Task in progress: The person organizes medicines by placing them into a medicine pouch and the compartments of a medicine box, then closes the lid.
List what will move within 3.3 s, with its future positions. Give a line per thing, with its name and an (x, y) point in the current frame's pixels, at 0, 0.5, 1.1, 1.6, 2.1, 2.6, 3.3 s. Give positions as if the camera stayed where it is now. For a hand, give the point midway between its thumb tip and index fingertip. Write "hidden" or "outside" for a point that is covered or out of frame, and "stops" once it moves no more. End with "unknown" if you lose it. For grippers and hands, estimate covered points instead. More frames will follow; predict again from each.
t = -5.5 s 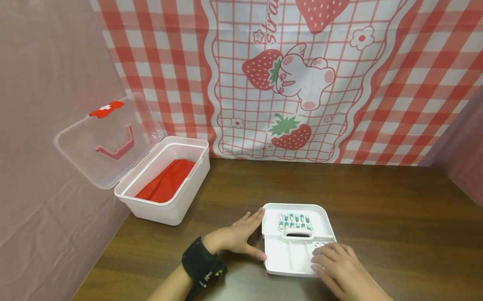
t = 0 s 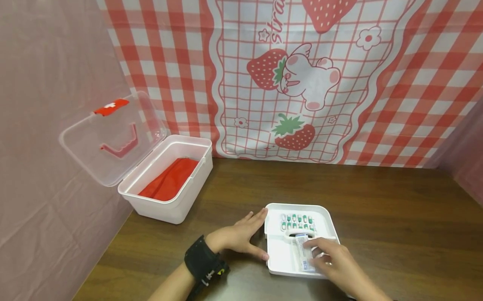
right hand: (311, 253) (305, 257) (305, 259) (308, 257) (303, 261) (305, 268) (311, 261)

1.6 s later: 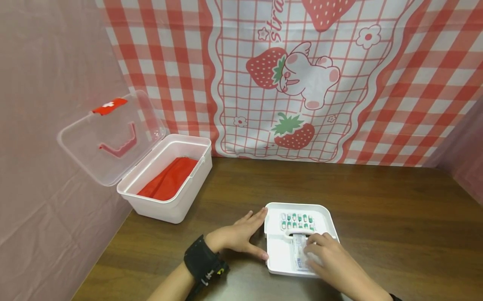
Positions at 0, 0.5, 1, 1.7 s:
right hand: (308, 256) (302, 261) (304, 267) (311, 260)

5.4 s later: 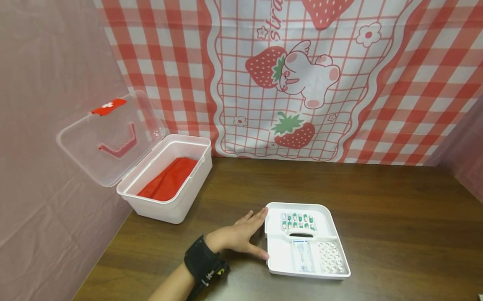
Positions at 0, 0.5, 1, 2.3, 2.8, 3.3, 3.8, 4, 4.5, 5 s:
red and white sachets: hidden (451, 282) (392, 267) (285, 246) (282, 256) (279, 257) (279, 258) stops

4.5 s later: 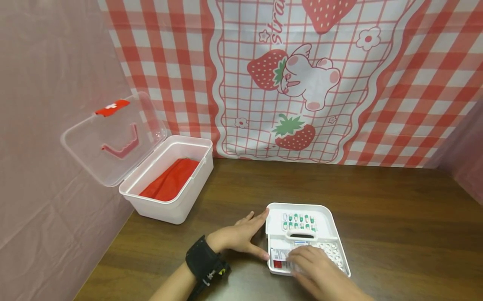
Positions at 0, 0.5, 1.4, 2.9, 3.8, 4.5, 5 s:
white compartment tray: (305, 239) (305, 240) (307, 241) (293, 235) (258, 212) (212, 180) (180, 164)
blue and white bandage packet: (300, 244) (300, 244) (315, 265) (302, 261) (263, 228) (226, 180) (196, 161)
red and white sachets: (281, 258) (283, 259) (284, 260) (274, 258) (257, 238) (229, 196) (205, 173)
left hand: (273, 230) (273, 230) (280, 230) (259, 211) (220, 203) (182, 186) (159, 180)
right hand: (291, 264) (326, 256) (344, 263) (332, 251) (300, 204) (255, 160) (221, 159)

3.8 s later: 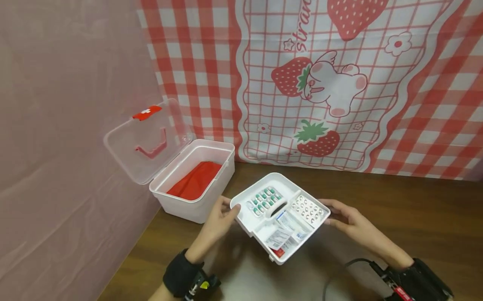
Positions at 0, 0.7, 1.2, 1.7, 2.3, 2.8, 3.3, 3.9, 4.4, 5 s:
white compartment tray: (280, 215) (235, 181) (207, 165) (193, 164) (189, 166) stops
blue and white bandage packet: (291, 226) (254, 182) (224, 163) (209, 158) stops
red and white sachets: (278, 242) (250, 199) (228, 175) (215, 167) (210, 167) (209, 167) (211, 165) stops
left hand: (242, 205) (207, 187) (186, 180) (177, 178) (169, 180) (169, 182) (168, 180) (167, 181) stops
right hand: (323, 210) (277, 164) (243, 162) (229, 161) (225, 160) (223, 158) (225, 159) (230, 162) stops

